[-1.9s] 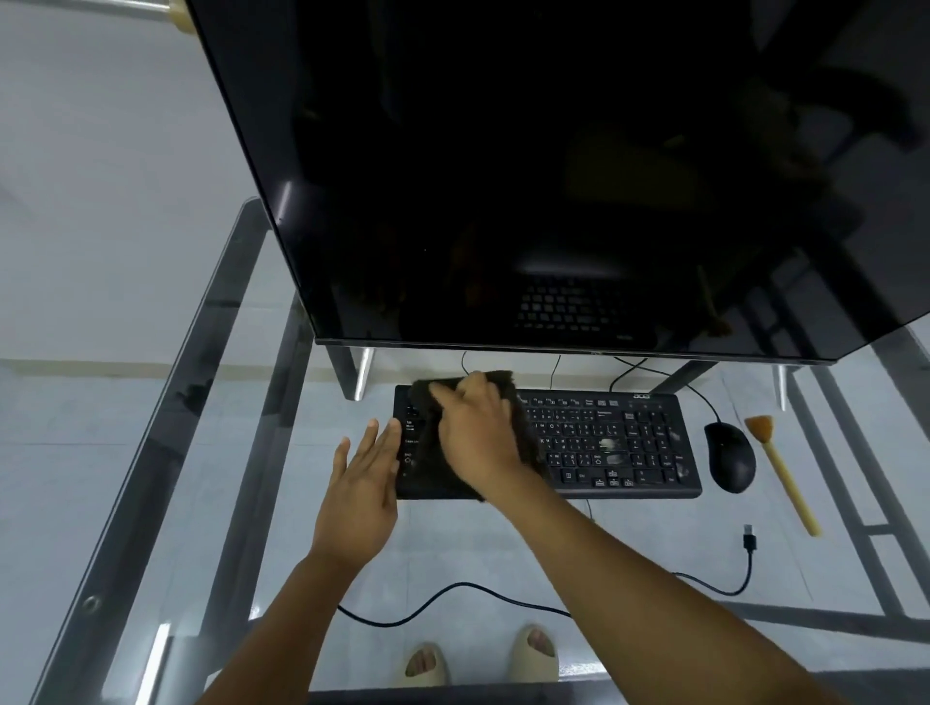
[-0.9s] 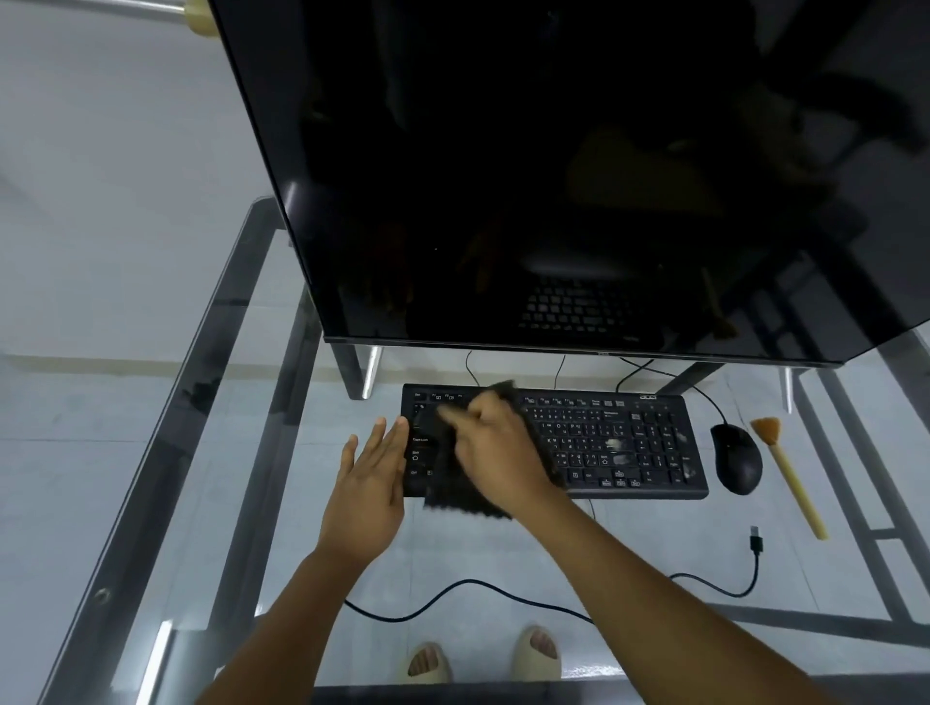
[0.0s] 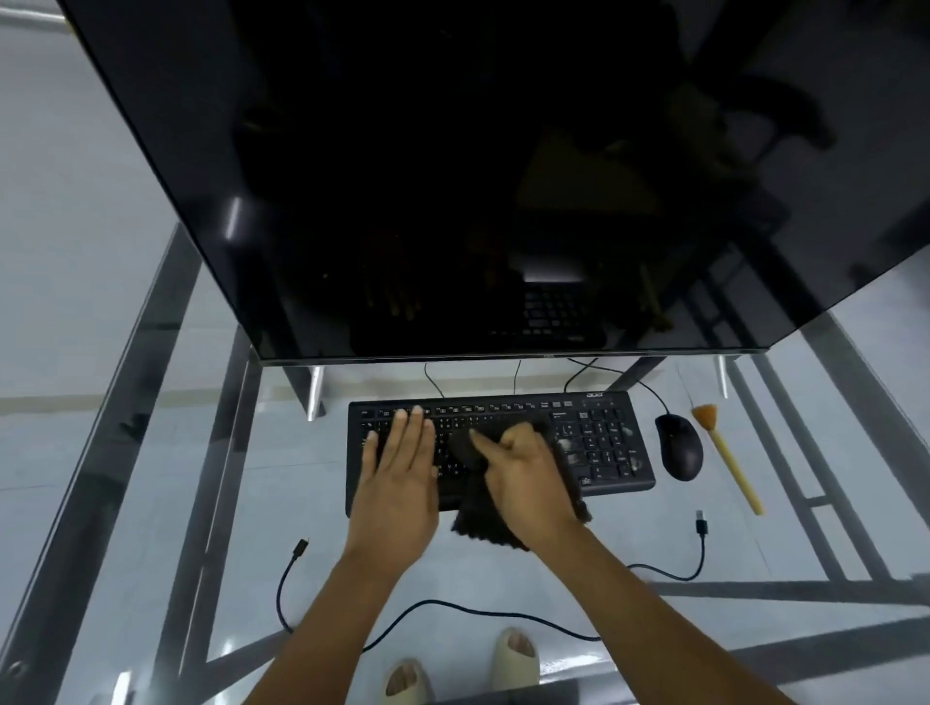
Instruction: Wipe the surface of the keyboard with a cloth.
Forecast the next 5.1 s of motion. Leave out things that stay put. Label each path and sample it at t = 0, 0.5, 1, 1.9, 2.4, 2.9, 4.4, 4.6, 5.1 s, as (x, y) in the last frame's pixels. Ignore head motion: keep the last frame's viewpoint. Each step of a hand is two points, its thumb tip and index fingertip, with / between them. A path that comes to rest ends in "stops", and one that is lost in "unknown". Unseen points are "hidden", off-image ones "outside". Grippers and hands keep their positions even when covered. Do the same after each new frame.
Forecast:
black cleaning cloth: (501, 483) (531, 506) (572, 516) (593, 483) (628, 487) (608, 446) (604, 467) (587, 455) (590, 457)
left hand: (427, 467)/(422, 424) (441, 476)/(437, 434) (516, 460)/(501, 417) (524, 466)/(508, 426) (532, 468)/(517, 427) (531, 468)/(518, 426) (490, 466)/(460, 419) (483, 474)/(441, 425) (476, 477)/(435, 427)
right hand: (491, 458)/(467, 436) (510, 477)/(495, 468) (574, 496)/(560, 458) (597, 458)/(591, 425) (647, 457)/(642, 428) (605, 415)/(615, 394) (599, 446)/(598, 415) (588, 424)/(589, 398) (589, 432)/(590, 403)

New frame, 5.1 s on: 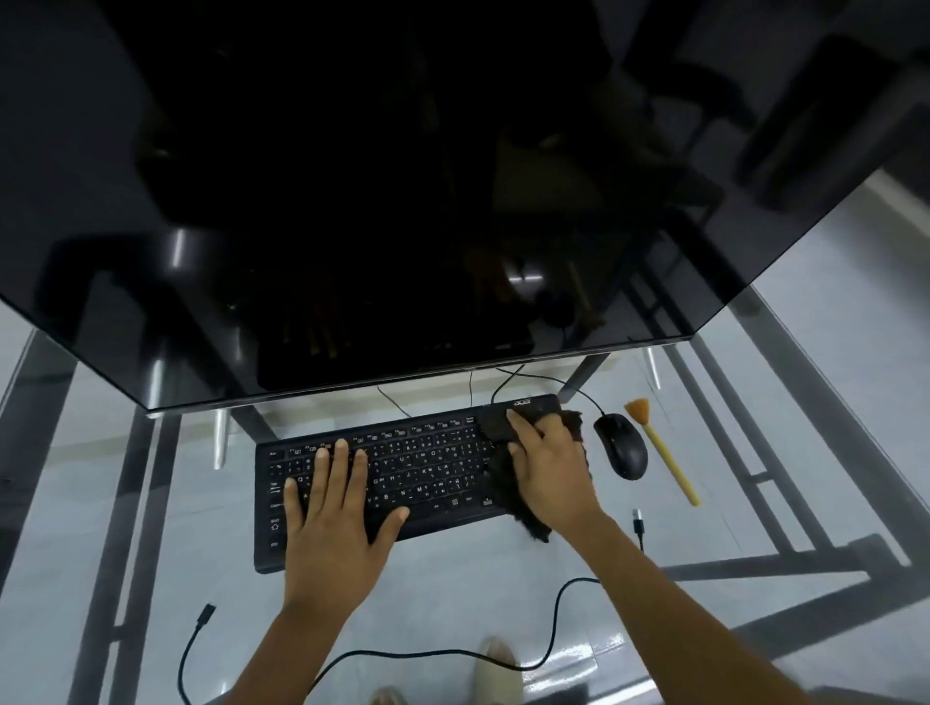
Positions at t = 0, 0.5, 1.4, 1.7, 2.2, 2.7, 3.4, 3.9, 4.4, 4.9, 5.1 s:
black cleaning cloth: (523, 468) (547, 462) (563, 510) (556, 473) (535, 446) (527, 466) (421, 525) (351, 543) (348, 489) (324, 477) (340, 529)
left hand: (400, 507)/(357, 458) (471, 500)/(450, 454) (477, 496)/(458, 450) (479, 497)/(460, 451) (478, 496)/(459, 448) (367, 512)/(297, 462) (339, 541)/(272, 458) (323, 556)/(267, 465) (314, 545)/(227, 466) (314, 541)/(225, 474) (309, 548)/(215, 474)
right hand: (519, 442)/(519, 412) (557, 430)/(550, 399) (556, 481)/(539, 450) (562, 445)/(554, 417) (504, 430)/(496, 402) (504, 450)/(500, 419) (404, 517)/(378, 485) (329, 557)/(291, 530) (284, 490)/(273, 459) (295, 449)/(280, 426) (308, 534)/(272, 512)

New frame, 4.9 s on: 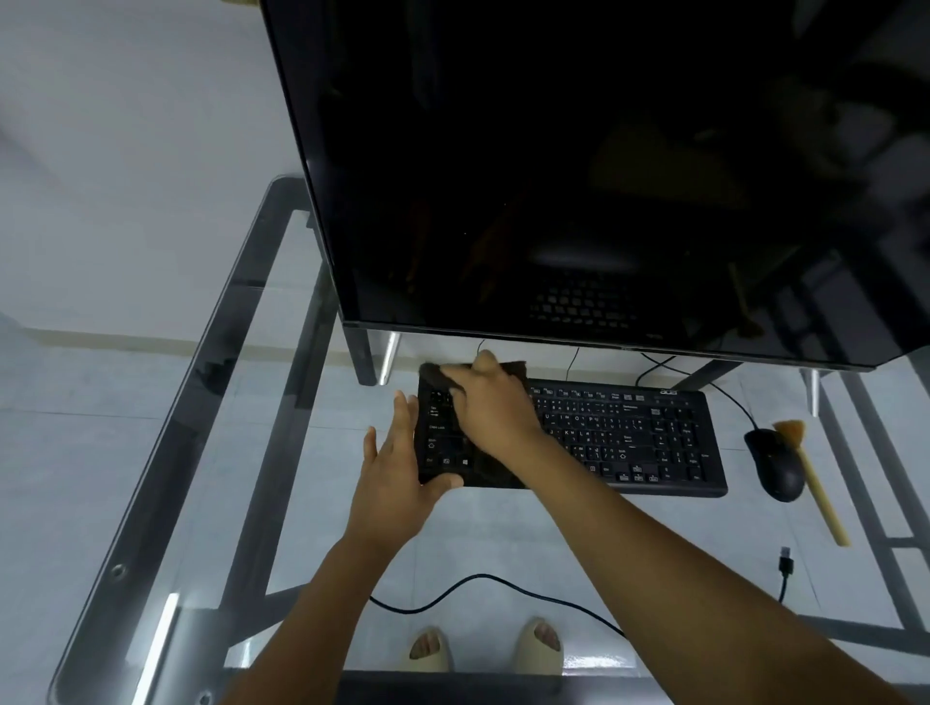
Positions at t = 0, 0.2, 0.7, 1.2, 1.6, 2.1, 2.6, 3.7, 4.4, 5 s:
black cleaning cloth: (477, 414) (488, 464) (486, 424) (515, 436) (498, 480) (588, 448) (602, 478) (703, 517) (672, 459) (663, 445)
left hand: (465, 468)/(401, 389) (467, 471)/(393, 386) (464, 471)/(423, 389) (470, 481)/(424, 385) (460, 485)/(419, 385) (559, 472)/(528, 384) (577, 443)/(557, 396) (566, 450)/(550, 405) stops
right hand: (458, 383)/(445, 359) (459, 460)/(431, 433) (471, 419)/(459, 387) (500, 434)/(484, 400) (450, 467)/(422, 453) (595, 403)/(587, 374) (591, 443)/(582, 408) (723, 470)/(720, 445) (680, 415)/(676, 389) (673, 401)/(657, 376)

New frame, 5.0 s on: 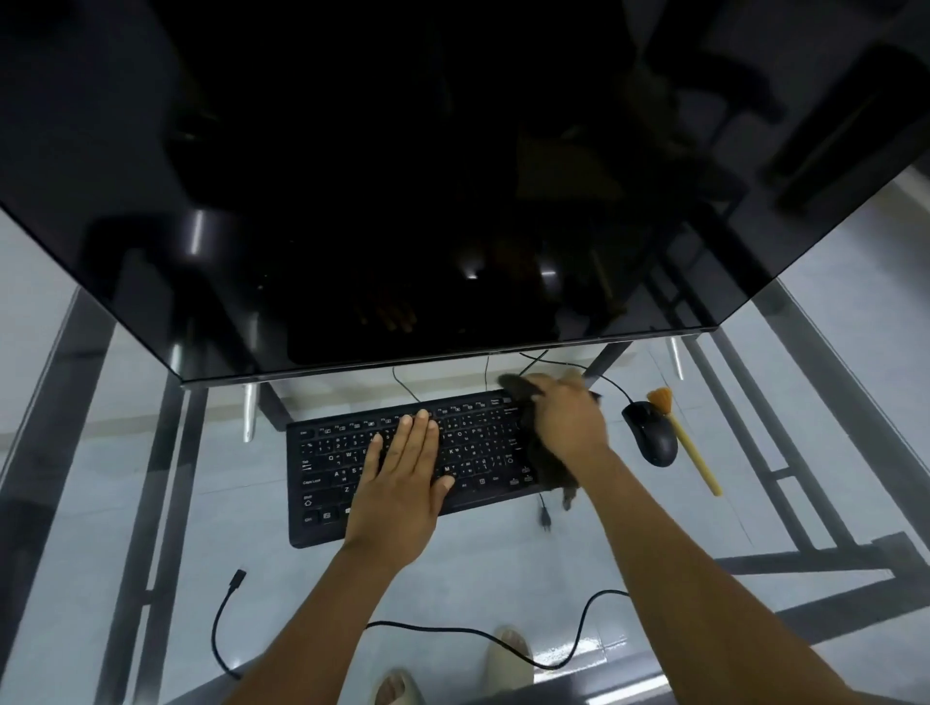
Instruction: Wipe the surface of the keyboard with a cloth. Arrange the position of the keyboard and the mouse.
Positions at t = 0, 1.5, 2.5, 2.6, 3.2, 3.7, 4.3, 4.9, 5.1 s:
black cleaning cloth: (542, 439) (429, 442) (382, 515) (385, 499) (370, 524) (644, 430) (746, 438) stops
left hand: (445, 472)/(427, 428) (356, 519)/(282, 437) (340, 534)/(276, 441) (340, 534)/(276, 442) (372, 510)/(338, 421) (632, 410)/(614, 395) (741, 421)/(721, 377) (742, 440)/(706, 397) (657, 426)/(612, 379)
right hand: (543, 395)/(526, 373) (397, 418)/(390, 385) (325, 520)/(289, 507) (334, 490)/(311, 462) (370, 483)/(374, 473) (690, 377)/(693, 370) (782, 409)/(785, 390) (740, 425)/(741, 401) (692, 421)/(691, 391)

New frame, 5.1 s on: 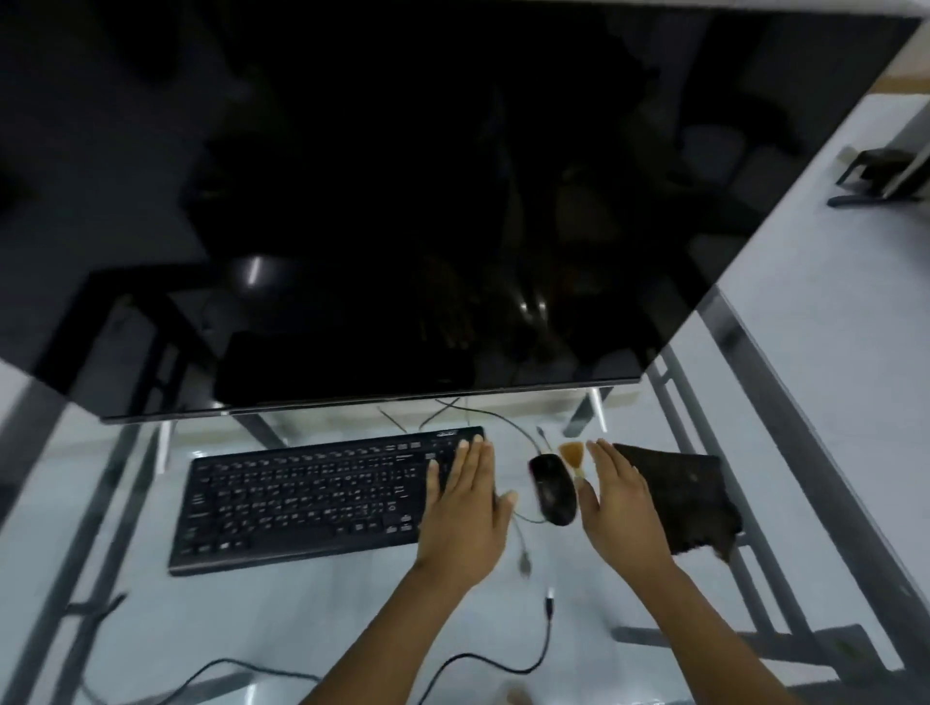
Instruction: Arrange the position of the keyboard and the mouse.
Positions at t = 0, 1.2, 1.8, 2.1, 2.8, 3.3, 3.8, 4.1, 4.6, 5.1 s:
black keyboard: (331, 497) (322, 499) (322, 456) (320, 451) stops
black wired mouse: (552, 488) (552, 488) (552, 488) (552, 488) (528, 471) (506, 432) (504, 421) stops
left hand: (513, 488)/(486, 435) (185, 527)/(170, 529) (192, 477)/(188, 482) (194, 468)/(190, 472) (428, 506)/(431, 462) (440, 511)/(443, 470) (440, 510)/(443, 470) (437, 512)/(443, 471) (392, 514)/(398, 470) (218, 633)/(217, 602)
right hand: (580, 482)/(587, 448) (458, 488)/(483, 491) (450, 451)/(468, 442) (446, 443)/(469, 430) (523, 485)/(535, 453) (497, 442)/(510, 418) (491, 432)/(506, 409) (490, 426)/(506, 402) (536, 490)/(551, 456) (271, 514)/(273, 474)

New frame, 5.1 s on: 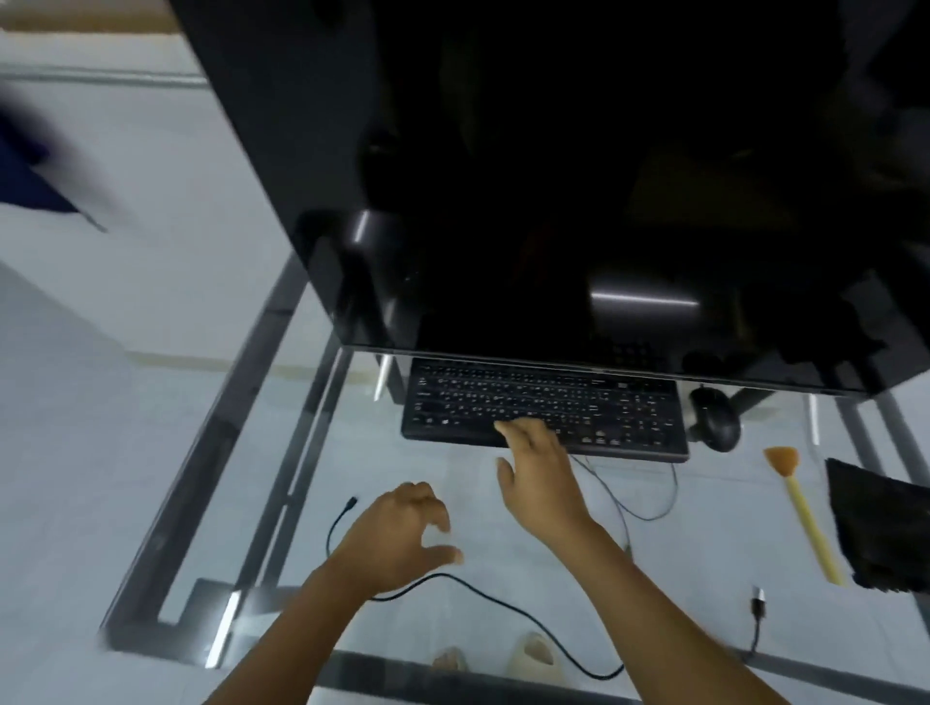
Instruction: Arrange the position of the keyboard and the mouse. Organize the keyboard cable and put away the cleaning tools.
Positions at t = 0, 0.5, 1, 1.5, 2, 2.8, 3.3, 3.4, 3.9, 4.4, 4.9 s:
black USB cable: (501, 603) (416, 549) (429, 477) (656, 288) hidden hidden hidden hidden hidden outside (806, 340)
left hand: (463, 551)/(449, 524) (408, 542)/(408, 540) (424, 485)/(413, 495) (573, 390)/(573, 442) unknown
right hand: (502, 458)/(501, 421) (415, 504)/(404, 471) (446, 466)/(431, 475) (766, 194)/(719, 214) outside unknown

